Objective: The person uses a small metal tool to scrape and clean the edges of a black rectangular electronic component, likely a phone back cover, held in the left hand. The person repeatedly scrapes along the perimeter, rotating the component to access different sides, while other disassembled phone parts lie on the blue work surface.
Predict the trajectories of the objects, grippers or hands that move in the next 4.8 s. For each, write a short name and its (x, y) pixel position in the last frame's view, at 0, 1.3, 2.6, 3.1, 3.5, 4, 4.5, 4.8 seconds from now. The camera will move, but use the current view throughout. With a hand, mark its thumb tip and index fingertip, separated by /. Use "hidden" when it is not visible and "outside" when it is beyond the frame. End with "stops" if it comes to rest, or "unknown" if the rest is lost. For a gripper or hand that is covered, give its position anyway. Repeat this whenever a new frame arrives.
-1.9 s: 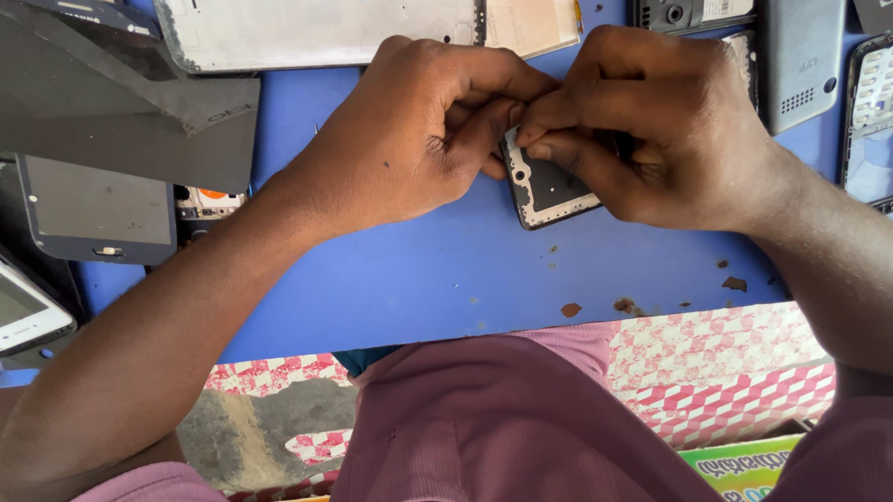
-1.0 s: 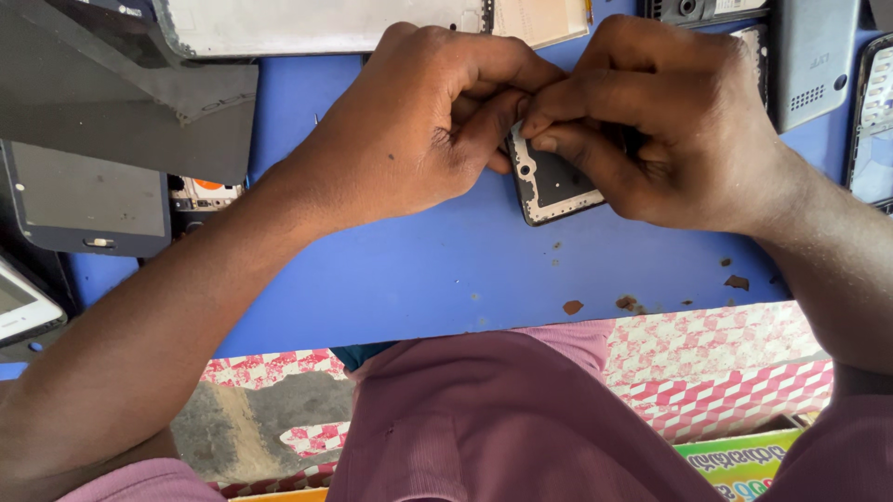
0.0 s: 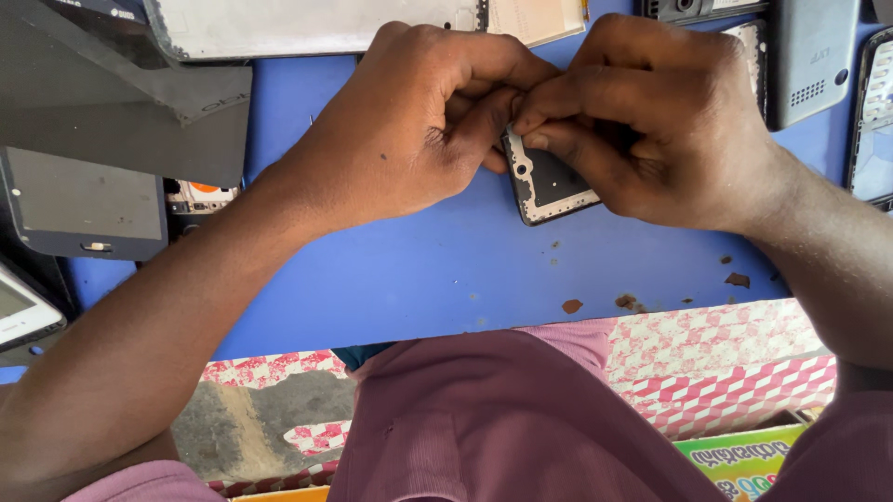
black and silver phone frame: (635, 123) (633, 124) (633, 125) (634, 126) (639, 127) (628, 133) (619, 134) (617, 132)
left hand: (511, 101)/(555, 95) (522, 97)/(567, 90) (511, 102)/(554, 96) (515, 101)/(559, 94) (521, 100)/(563, 90) (528, 93)/(566, 80) (520, 94)/(552, 89) (524, 90)/(554, 86)
right hand: (540, 134)/(538, 113) (541, 138)/(534, 124) (544, 141)/(539, 131) (533, 130)/(535, 116) (537, 150)/(534, 144) (537, 163)/(536, 147) (532, 166)/(536, 156) (533, 161)/(535, 155)

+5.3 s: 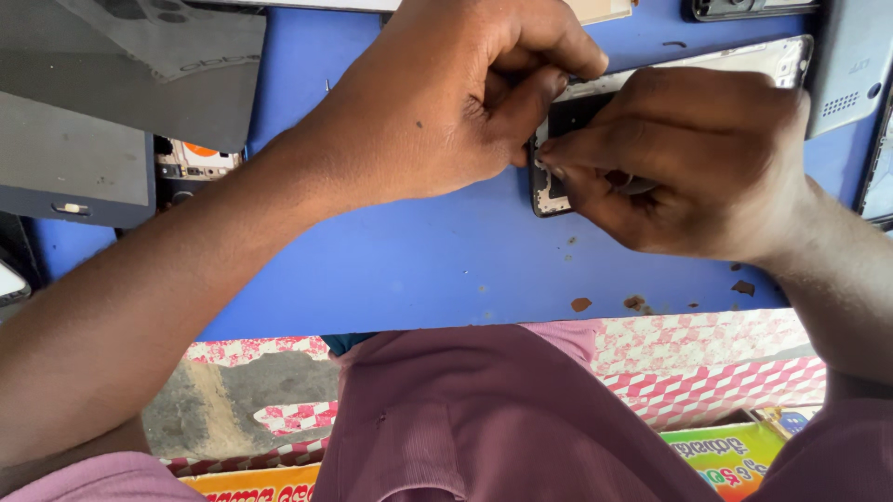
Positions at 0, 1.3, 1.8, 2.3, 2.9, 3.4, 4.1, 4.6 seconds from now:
black and silver phone frame: (667, 127) (666, 125) (664, 126) (666, 127) (674, 127) (679, 135) (657, 151) (662, 135)
small metal scraping tool: (593, 173) hidden hidden hidden hidden (737, 46) (642, 99) (580, 133)
left hand: (563, 78)/(592, 68) (551, 80)/(601, 69) (555, 78)/(604, 72) (543, 75)/(603, 69) (554, 76)/(606, 53) (569, 71)/(604, 58) (495, 102)/(637, 54) (515, 88)/(605, 45)
right hand: (560, 151)/(562, 146) (559, 132)/(569, 120) (556, 138)/(558, 130) (564, 125)/(567, 119) (561, 124)/(564, 118) (721, 71)/(725, 66) (720, 64)/(721, 41) (574, 127)/(586, 109)

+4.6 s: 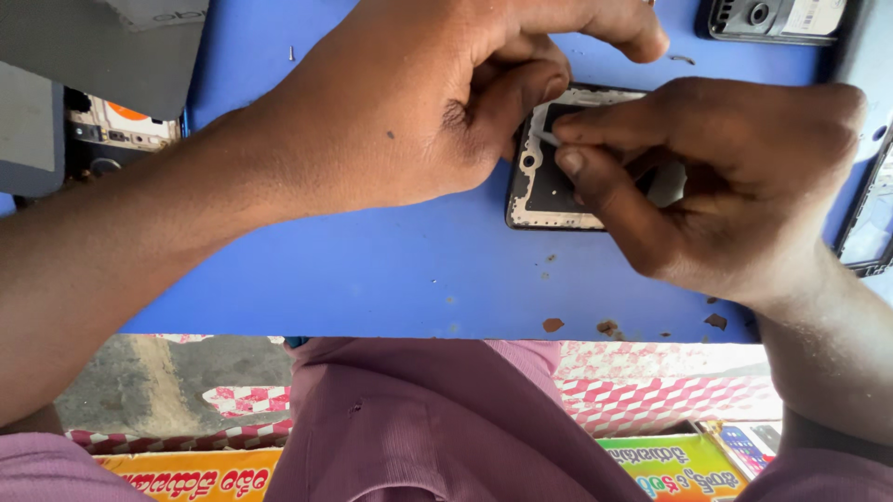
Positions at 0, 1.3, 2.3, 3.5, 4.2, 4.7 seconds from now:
small metal scraping tool: (579, 148) (575, 153) (575, 163) (567, 194) (558, 200) hidden
left hand: (516, 88)/(623, 55) (555, 98)/(537, 104) (532, 107)/(527, 116) (582, 127)/(610, 29) (582, 123)/(546, 108) (577, 119)/(534, 119)
right hand: (574, 140)/(589, 123) (577, 139)/(574, 140) (575, 145)/(577, 160) (566, 183)/(565, 181) (564, 186)/(550, 189) (560, 188)/(551, 192)

